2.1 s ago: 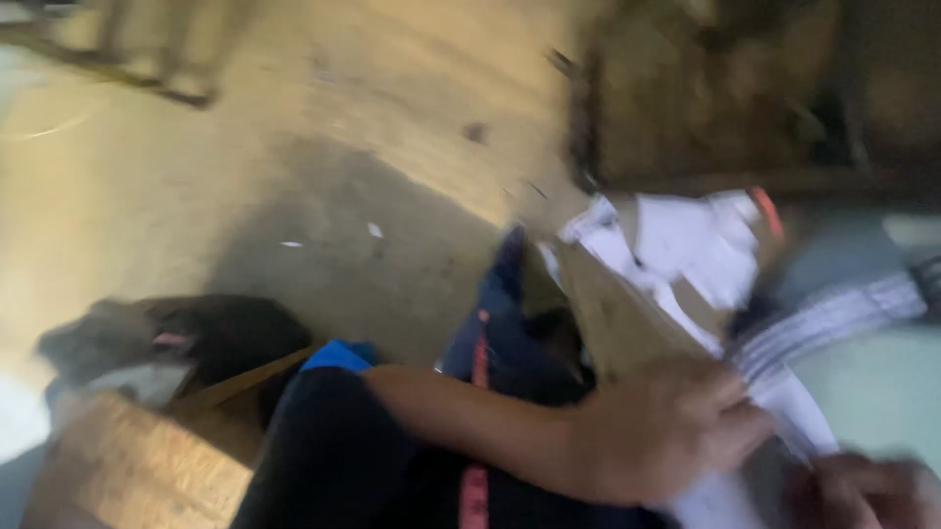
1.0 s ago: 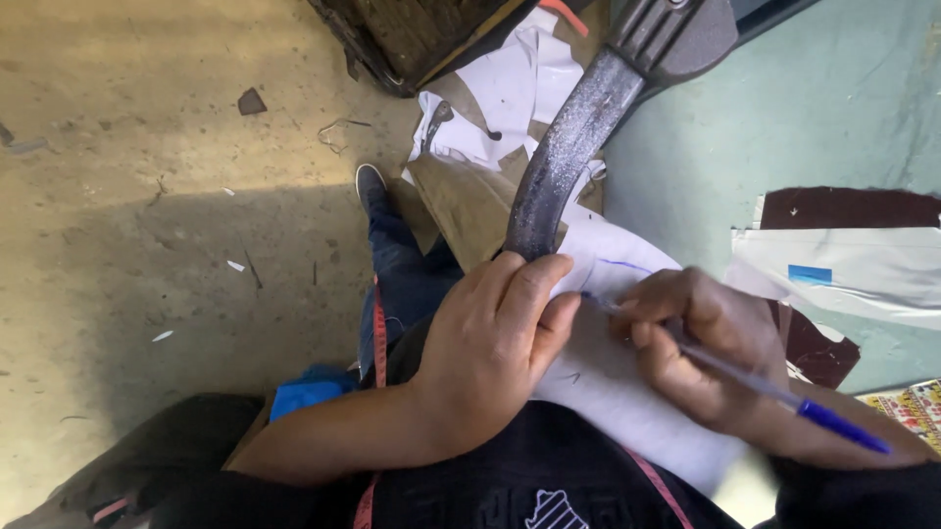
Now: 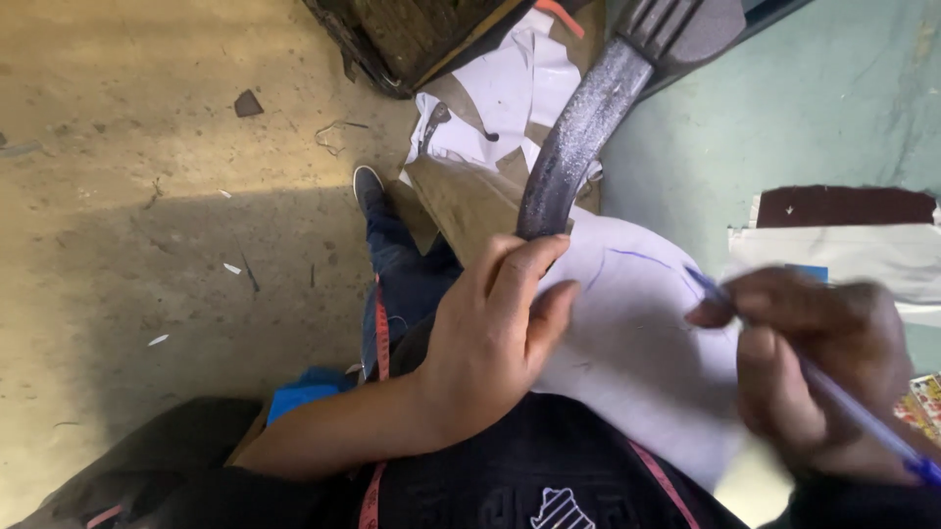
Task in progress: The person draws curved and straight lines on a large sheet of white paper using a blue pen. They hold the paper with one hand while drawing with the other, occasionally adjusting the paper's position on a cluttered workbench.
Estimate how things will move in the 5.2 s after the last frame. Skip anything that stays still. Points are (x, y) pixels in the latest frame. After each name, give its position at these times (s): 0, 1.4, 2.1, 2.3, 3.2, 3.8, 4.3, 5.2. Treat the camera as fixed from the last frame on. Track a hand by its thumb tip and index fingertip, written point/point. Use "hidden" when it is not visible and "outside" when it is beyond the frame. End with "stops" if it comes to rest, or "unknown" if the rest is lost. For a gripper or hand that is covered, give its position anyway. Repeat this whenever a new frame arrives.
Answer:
blue ballpoint pen: (816, 379) (708, 387) (720, 380) (722, 369) (724, 366) (715, 388) (696, 406) (737, 449)
large white pattern sheet: (654, 375) (630, 418) (638, 429) (638, 427) (639, 428) (637, 432) (628, 439) (649, 424)
tan car seat backrest with metal arm: (493, 228) (460, 304) (460, 304) (460, 304) (460, 304) (460, 304) (460, 304) (482, 283)
left hand: (568, 289)/(559, 241) (547, 359)/(525, 302) (589, 402)/(576, 333) (563, 347)/(539, 298) (541, 322)/(542, 298) (547, 323)/(542, 297) (542, 323)/(539, 304) (561, 318)/(566, 283)
right hand: (735, 337)/(735, 323) (658, 328)/(660, 298) (663, 331)/(669, 294) (658, 315)/(664, 292) (650, 308)/(642, 293) (646, 312)/(643, 292) (634, 331)/(625, 319) (680, 394)/(687, 365)

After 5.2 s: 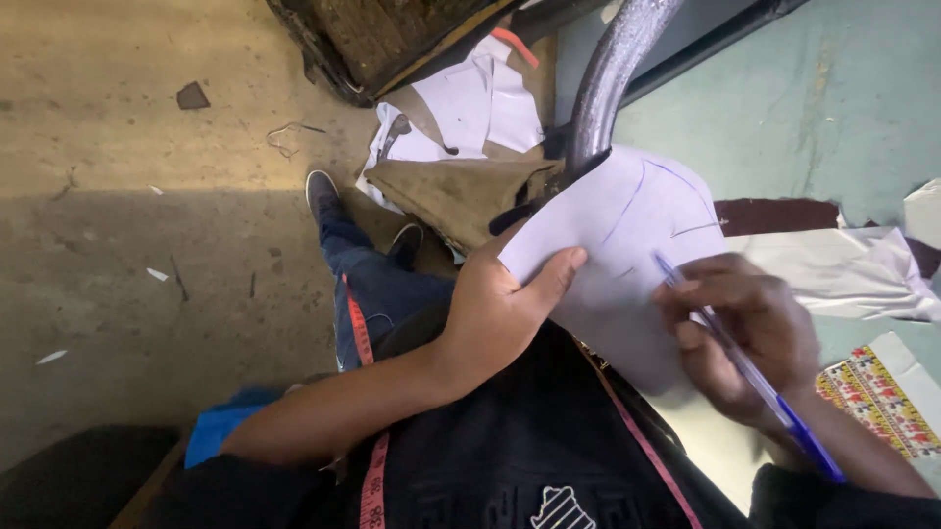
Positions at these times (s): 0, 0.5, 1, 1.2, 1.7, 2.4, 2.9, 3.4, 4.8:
blue ballpoint pen: (747, 367) (715, 354) (783, 338) (739, 338) (730, 323) (732, 316) (724, 327) (712, 339) (703, 350)
large white pattern sheet: (662, 353) (650, 366) (662, 379) (659, 387) (672, 377) (676, 371) (677, 375) (675, 377) (668, 378)
tan car seat backrest with metal arm: (493, 220) (499, 223) (525, 235) (515, 225) (500, 196) stops
left hand: (574, 252)/(573, 225) (582, 315)/(557, 281) (643, 406)/(643, 294) (611, 334)/(581, 276) (600, 250)/(580, 279) (593, 250)/(590, 264) stops
right hand: (690, 320)/(692, 297) (643, 292)/(635, 286) (696, 271)/(717, 259) (671, 285)/(683, 269) (666, 268)/(667, 252) (664, 276)/(652, 265) (651, 280)/(642, 266) (642, 289)/(637, 286) (639, 291)/(638, 287)

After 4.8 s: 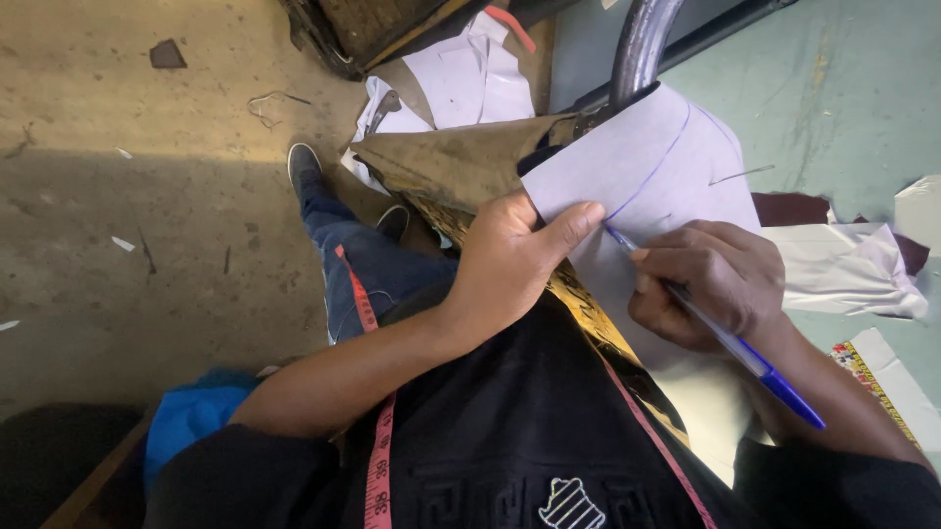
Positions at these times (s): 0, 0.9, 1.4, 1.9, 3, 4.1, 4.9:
blue ballpoint pen: (715, 326) (786, 366) (789, 427) (724, 401) (634, 416) (639, 441) (651, 425)
large white pattern sheet: (676, 356) (687, 326) (776, 295) (782, 345) (723, 398) (740, 455) (727, 441)
left hand: (598, 206)/(591, 227) (596, 205)/(573, 233) (586, 186)/(575, 165) (555, 381)/(538, 376) (740, 443)/(753, 451) (758, 475)/(752, 449) (706, 471)/(731, 469)
right hand: (647, 263)/(646, 257) (732, 284)/(722, 274) (777, 390)/(795, 359) (731, 373)/(769, 371) (682, 408)/(706, 398) (677, 462)/(693, 428) (705, 429)/(712, 419)

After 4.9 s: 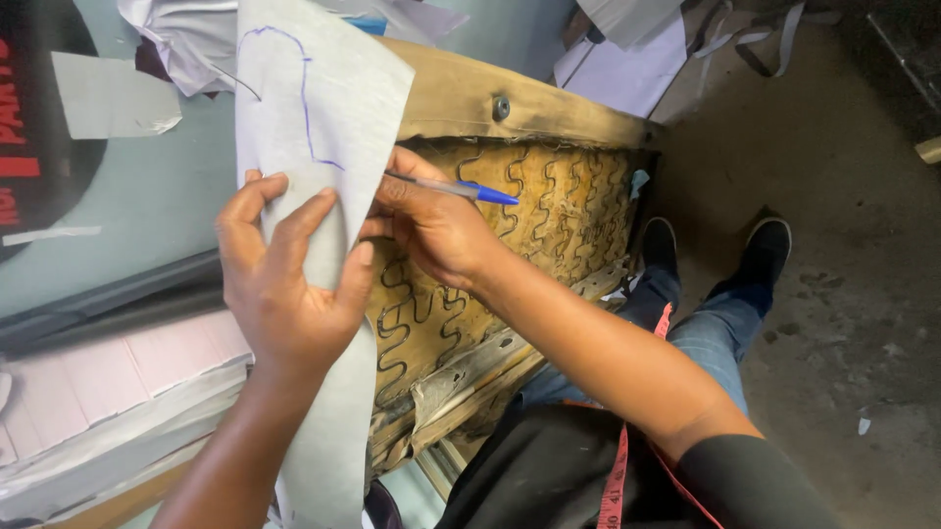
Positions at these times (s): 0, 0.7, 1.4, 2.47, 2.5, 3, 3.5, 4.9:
blue ballpoint pen: (447, 187) (462, 176) (423, 133) (447, 122) (444, 128) (385, 143) stops
large white pattern sheet: (321, 272) (316, 273) (289, 288) (273, 265) (271, 263) (271, 270) (258, 261) (257, 259)
left hand: (361, 243)/(329, 199) (364, 227)/(345, 194) (376, 226)/(369, 215) (313, 128)/(340, 134) (311, 128)/(338, 135) (327, 140)/(346, 137) (311, 133)/(342, 134) (307, 133)/(337, 134)
right hand: (366, 184)/(357, 169) (372, 169)/(355, 161) (346, 151)/(344, 146) (363, 97)/(369, 106) (364, 101)/(367, 100) (322, 134)/(339, 132) (330, 135)/(342, 129) (335, 135)/(342, 128)

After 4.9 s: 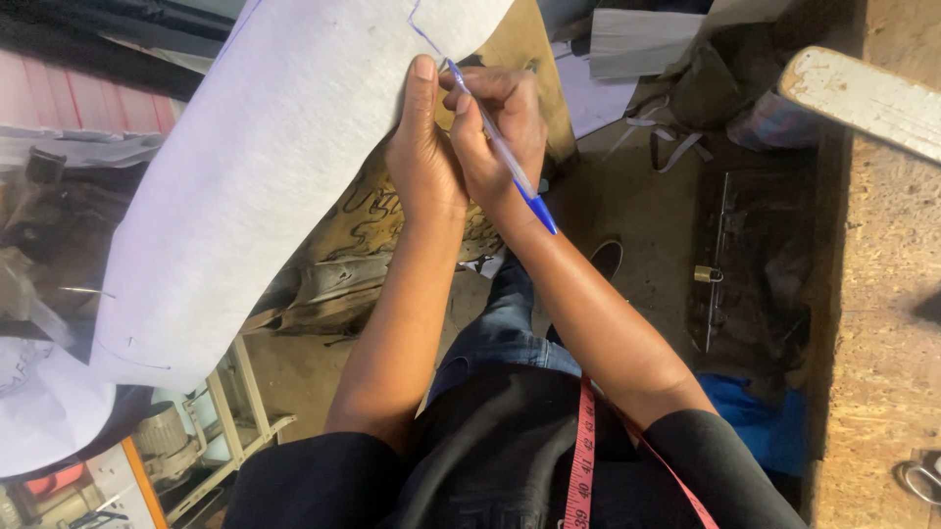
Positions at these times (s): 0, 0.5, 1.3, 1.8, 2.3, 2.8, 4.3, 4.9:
blue ballpoint pen: (501, 147) (502, 142) (497, 137) (498, 142) (497, 141) (497, 141) (521, 226) (501, 293)
large white pattern sheet: (279, 154) (283, 151) (279, 149) (279, 151) (279, 147) (279, 145) (338, 232) (304, 314)
tan car seat backrest with metal arm: (375, 213) (375, 213) (375, 213) (375, 213) (375, 213) (375, 213) (375, 213) (409, 313)
left hand: (424, 65)/(442, 78) (424, 61)/(441, 74) (423, 61)/(444, 69) (423, 61)/(446, 72) (421, 59)/(441, 70) (421, 58)/(439, 59) (510, 215)/(516, 203) (18, 486)/outside
right hand: (463, 99)/(468, 92) (461, 95)/(470, 87) (458, 93)/(463, 84) (457, 94)/(466, 83) (459, 96)/(465, 86) (458, 97)/(459, 89) (473, 171)/(465, 154) (471, 237)/(460, 227)

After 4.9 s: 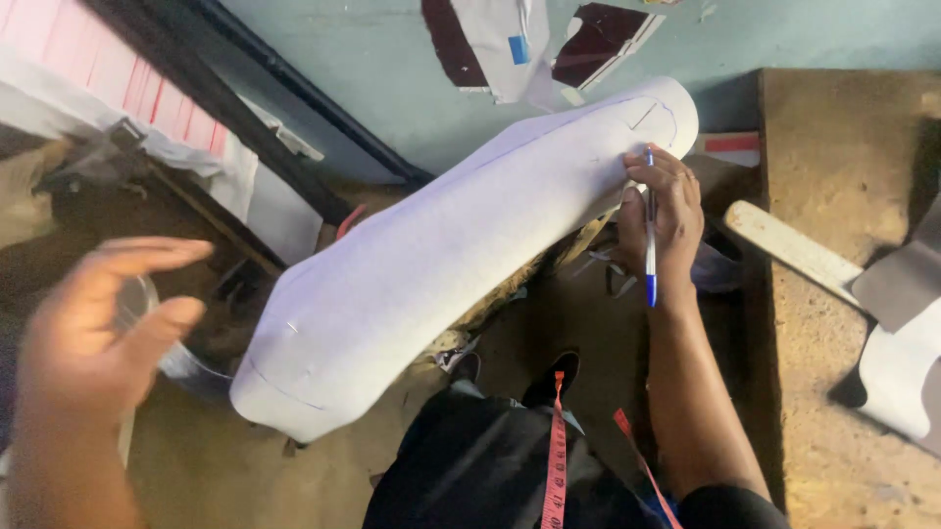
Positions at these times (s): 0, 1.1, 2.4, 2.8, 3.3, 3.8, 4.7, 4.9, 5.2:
blue ballpoint pen: (650, 226) (581, 296) (580, 312) (485, 325) (497, 290) (491, 275) (507, 284) (507, 305) (544, 339)
large white pattern sheet: (463, 242) (473, 240) (469, 243) (468, 245) (459, 234) (452, 226) (453, 234) (453, 232) (460, 240)
tan car seat backrest with metal arm: (507, 287) hidden (422, 252) (397, 255) (392, 245) (381, 245) (385, 248) (384, 246) (400, 244)
left hand: (202, 306)/(195, 265) (365, 405)/(376, 349) (376, 415)/(375, 350) (380, 413)/(377, 347) (378, 412)/(377, 346) (378, 413)/(375, 347) (378, 417)/(376, 349) (377, 413)/(376, 346) (373, 411)/(375, 346)
right hand: (638, 184)/(634, 176) (508, 266)/(512, 259) (514, 288)/(507, 282) (423, 297)/(436, 293) (432, 287)/(431, 283) (425, 273)/(428, 266) (443, 272)/(458, 279) (451, 281)/(467, 276) (513, 286)/(507, 283)

